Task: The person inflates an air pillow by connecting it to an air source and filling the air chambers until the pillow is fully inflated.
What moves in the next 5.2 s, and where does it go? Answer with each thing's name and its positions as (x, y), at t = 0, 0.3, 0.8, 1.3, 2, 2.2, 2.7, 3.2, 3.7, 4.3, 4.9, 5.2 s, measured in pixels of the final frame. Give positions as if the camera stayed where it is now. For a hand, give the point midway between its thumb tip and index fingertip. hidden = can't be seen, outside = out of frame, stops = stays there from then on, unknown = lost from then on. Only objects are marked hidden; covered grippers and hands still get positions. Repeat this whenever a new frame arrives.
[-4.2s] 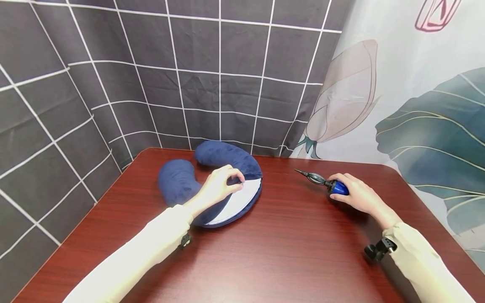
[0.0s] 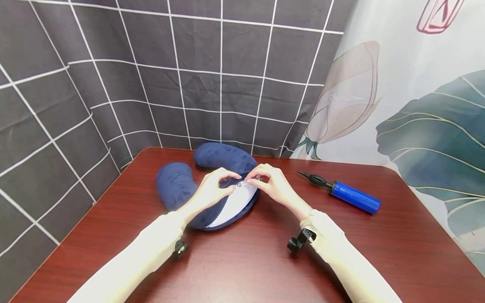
right hand: (250, 181) (247, 183) (246, 185) (244, 187) (242, 187) (242, 187) (246, 184) (251, 180) (253, 181) (261, 194) (260, 197) (259, 199)

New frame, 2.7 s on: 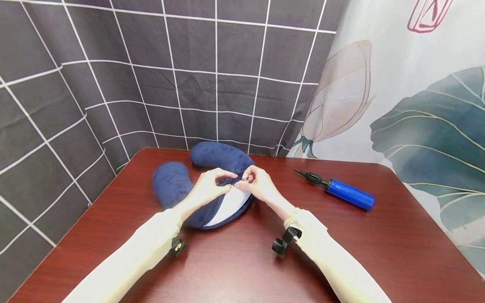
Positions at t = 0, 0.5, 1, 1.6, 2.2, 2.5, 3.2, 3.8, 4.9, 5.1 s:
left hand: (236, 181) (238, 182) (238, 180) (238, 181) (240, 184) (240, 184) (246, 192) stops
right hand: (243, 183) (248, 179) (249, 180) (258, 192) (257, 196) (256, 198) (265, 185) (266, 182) (267, 189) (266, 192)

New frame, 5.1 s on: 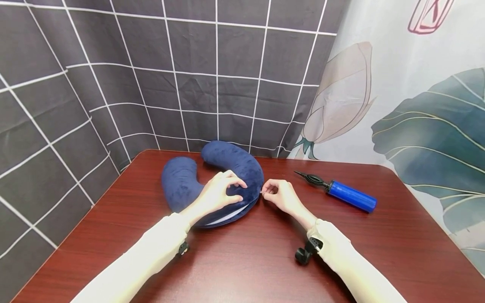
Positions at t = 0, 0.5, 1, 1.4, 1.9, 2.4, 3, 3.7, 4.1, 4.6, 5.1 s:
left hand: (247, 194) (247, 194) (248, 190) (250, 186) (227, 201) (238, 200) (239, 200) (240, 199) (246, 194) (237, 203) (232, 206)
right hand: (267, 194) (260, 203) (258, 201) (259, 196) (259, 196) (264, 191) (265, 194) (257, 205) (260, 198) stops

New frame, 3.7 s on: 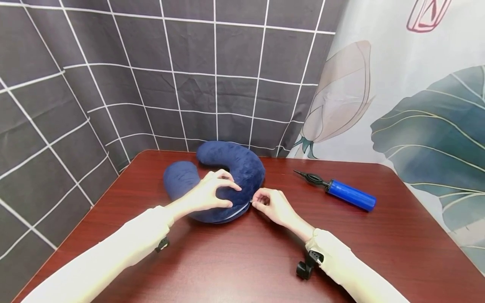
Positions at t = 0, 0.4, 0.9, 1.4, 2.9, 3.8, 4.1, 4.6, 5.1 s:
left hand: (239, 199) (246, 193) (237, 202) (232, 206) (243, 201) (227, 208) (227, 208) (228, 209) (231, 207)
right hand: (256, 204) (259, 197) (260, 195) (260, 197) (257, 206) (266, 203) (263, 207) (256, 218) (257, 217)

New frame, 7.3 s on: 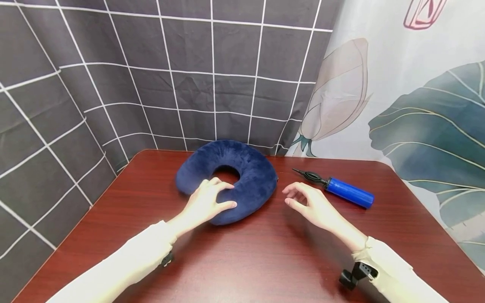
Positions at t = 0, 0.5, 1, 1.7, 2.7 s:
left hand: (238, 198) (248, 197) (241, 197) (230, 187) (223, 179)
right hand: (288, 198) (288, 193) (268, 183) (263, 184) (271, 179)

